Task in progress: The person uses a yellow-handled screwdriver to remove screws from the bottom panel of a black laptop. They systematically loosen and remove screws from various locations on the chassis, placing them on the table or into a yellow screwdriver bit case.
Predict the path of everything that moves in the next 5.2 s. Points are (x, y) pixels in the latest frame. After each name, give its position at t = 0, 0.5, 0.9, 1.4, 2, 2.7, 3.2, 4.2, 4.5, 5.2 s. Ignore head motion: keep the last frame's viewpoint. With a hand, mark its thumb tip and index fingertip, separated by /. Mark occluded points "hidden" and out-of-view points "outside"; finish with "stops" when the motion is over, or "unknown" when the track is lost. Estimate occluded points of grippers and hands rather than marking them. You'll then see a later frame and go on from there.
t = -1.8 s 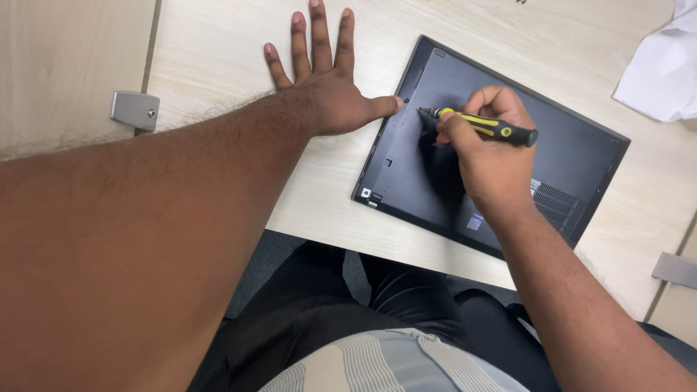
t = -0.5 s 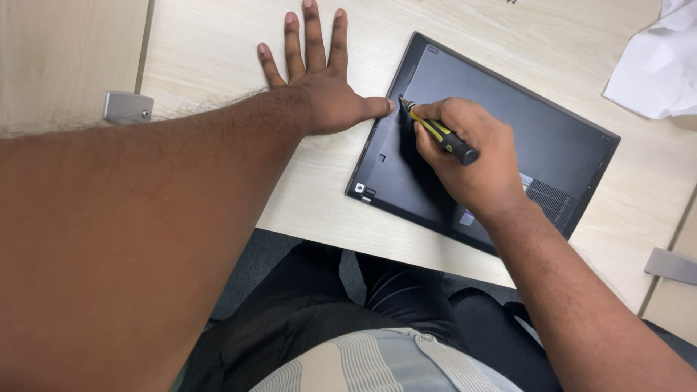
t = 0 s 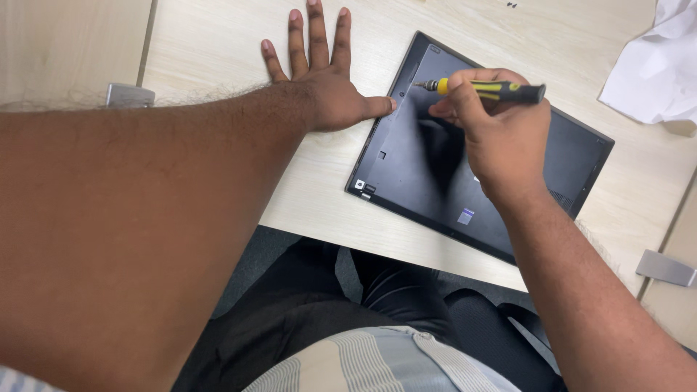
yellow and black screwdriver: (481, 89) (466, 84) (452, 102) (462, 97) (468, 91) (461, 107) (508, 131) (602, 282) (606, 291) (635, 312)
left hand: (389, 111)/(343, 12) (392, 98)/(345, 13) (394, 99)/(343, 10) (394, 102)/(343, 10) (396, 103)/(346, 10) (392, 102)/(345, 8) (389, 98)/(347, 7) (404, 78)/(391, 74) (474, 22)/(449, 29) outside
right hand: (457, 80)/(458, 84) (444, 72)/(444, 82) (424, 96)/(431, 93) (438, 85)/(438, 93) (454, 77)/(443, 88) (459, 93)/(441, 93) (514, 119)/(489, 112) (611, 273)/(574, 252) (618, 284)/(578, 259) (647, 306)/(608, 280)

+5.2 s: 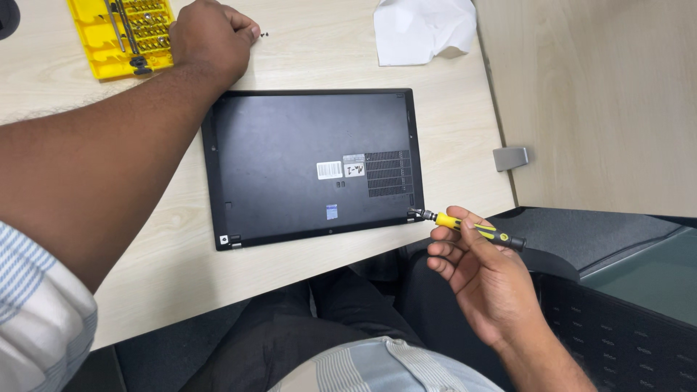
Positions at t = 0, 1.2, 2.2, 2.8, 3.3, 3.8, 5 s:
yellow and black screwdriver: (469, 228) (303, 178) (256, 210) (252, 221) (209, 239) (222, 239) (202, 244)
left hand: (254, 32)/(252, 36) (230, 243)/(208, 177) (238, 251)/(203, 175) (238, 254)/(206, 178) stops
right hand: (470, 220)/(446, 212) (288, 177)/(287, 187) (241, 228)/(247, 209) (239, 238)/(235, 228) (208, 257)/(190, 219) (213, 253)/(210, 227) (206, 240)/(197, 210)

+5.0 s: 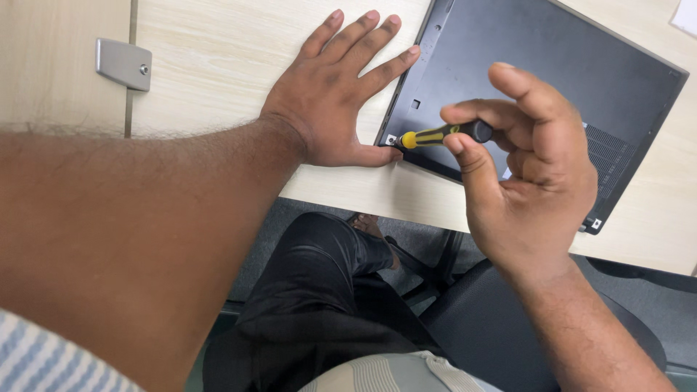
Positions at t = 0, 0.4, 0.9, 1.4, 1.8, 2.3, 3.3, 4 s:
yellow and black screwdriver: (440, 135) (437, 134) (452, 128) (454, 130) (452, 127) (447, 122) (425, 131) (414, 139)
right hand: (444, 133)/(471, 88) (421, 151)/(462, 102) (442, 136)/(487, 98) (439, 139)/(483, 110) (441, 136)/(481, 104) (435, 132)/(470, 95) (424, 138)/(455, 101) (415, 155)/(417, 131)

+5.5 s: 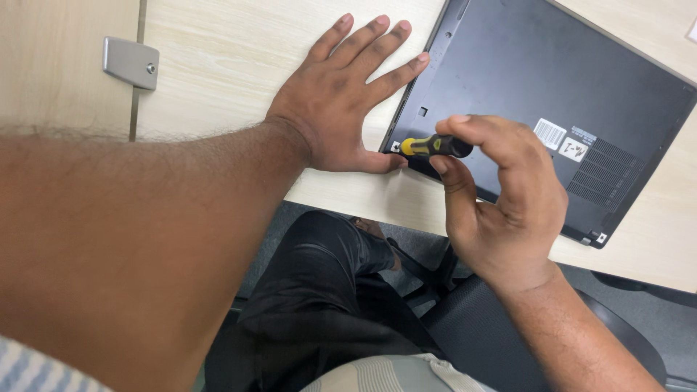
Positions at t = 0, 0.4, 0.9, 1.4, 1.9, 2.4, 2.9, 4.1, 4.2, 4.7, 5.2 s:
yellow and black screwdriver: (431, 146) (431, 163) (420, 158) (421, 154) (421, 146) (506, 119) (459, 159) (427, 176) (421, 181) (486, 170) (469, 192)
left hand: (399, 166)/(426, 56) (400, 163)/(424, 56) (400, 163)/(425, 55) (399, 166)/(423, 57) (398, 167)/(423, 56) (402, 162)/(427, 55) (401, 163)/(426, 55) (397, 158)/(425, 53) (398, 159)/(423, 53) (410, 99)/(411, 73) (385, 122)/(375, 126)
right hand: (432, 153)/(449, 137) (407, 176)/(436, 161) (414, 174)/(437, 167) (422, 166)/(434, 160) (428, 157)/(433, 137) (496, 116)/(509, 105) (446, 163)/(468, 150) (416, 190)/(419, 165) (417, 190)/(419, 168) (478, 164)/(460, 159) (484, 184)/(453, 169)

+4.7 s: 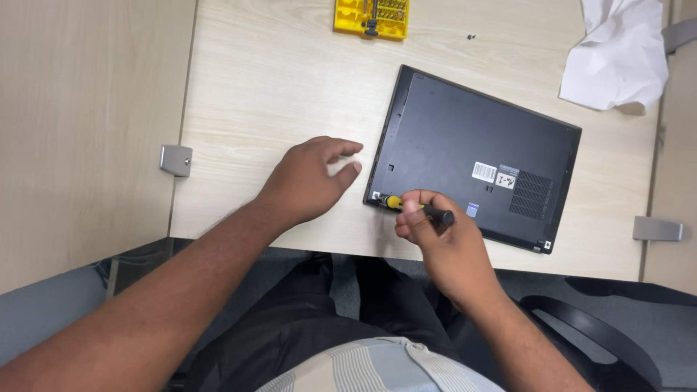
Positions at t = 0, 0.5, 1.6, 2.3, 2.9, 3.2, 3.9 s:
yellow and black screwdriver: (416, 209) (411, 228) (403, 232) (414, 212) (403, 203) (393, 170) (393, 165)
left hand: (354, 170)/(355, 153) (339, 188)/(335, 192) (369, 192)/(360, 196) (362, 199)/(358, 195) (356, 198)/(352, 200) stops
right hand: (406, 206)/(399, 205) (416, 219)/(399, 213) (400, 229)/(400, 243) (413, 220)/(415, 203) (402, 210)/(401, 195) (397, 173)/(392, 167) (397, 167)/(386, 161)

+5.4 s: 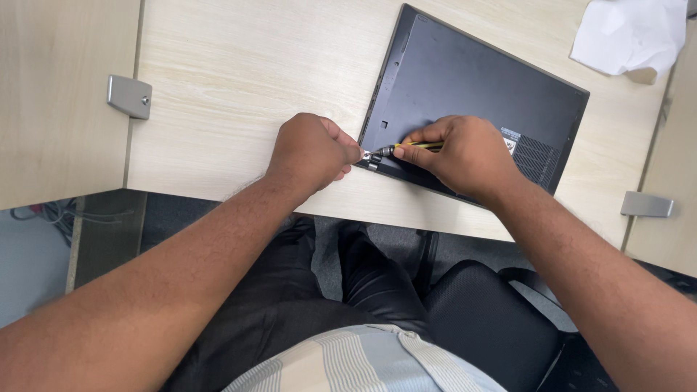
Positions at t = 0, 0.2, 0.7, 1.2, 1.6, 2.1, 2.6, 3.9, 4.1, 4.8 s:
yellow and black screwdriver: (423, 147) (427, 150) (427, 160) (420, 168) (424, 170) (436, 162) (456, 155) (464, 117) (489, 104) (636, 168)
tiny black screw: hidden hidden hidden hidden (377, 145) (389, 133) (404, 127) (423, 109) (447, 89) hidden
left hand: (358, 156)/(354, 158) (358, 155)/(355, 158) (358, 155)/(354, 159) (358, 158)/(352, 159) (361, 153)/(353, 156) (356, 144)/(354, 149) (391, 116)/(401, 129) (420, 105)/(424, 84) (442, 83)/(432, 59) outside
right hand: (395, 156)/(410, 151) (395, 157)/(417, 160) (399, 158)/(410, 170) (391, 166)/(413, 164) (405, 158)/(410, 173) (413, 159)/(423, 160) (429, 158)/(444, 146) (430, 118)/(429, 119) (451, 95)/(448, 98) (609, 143)/(587, 140)

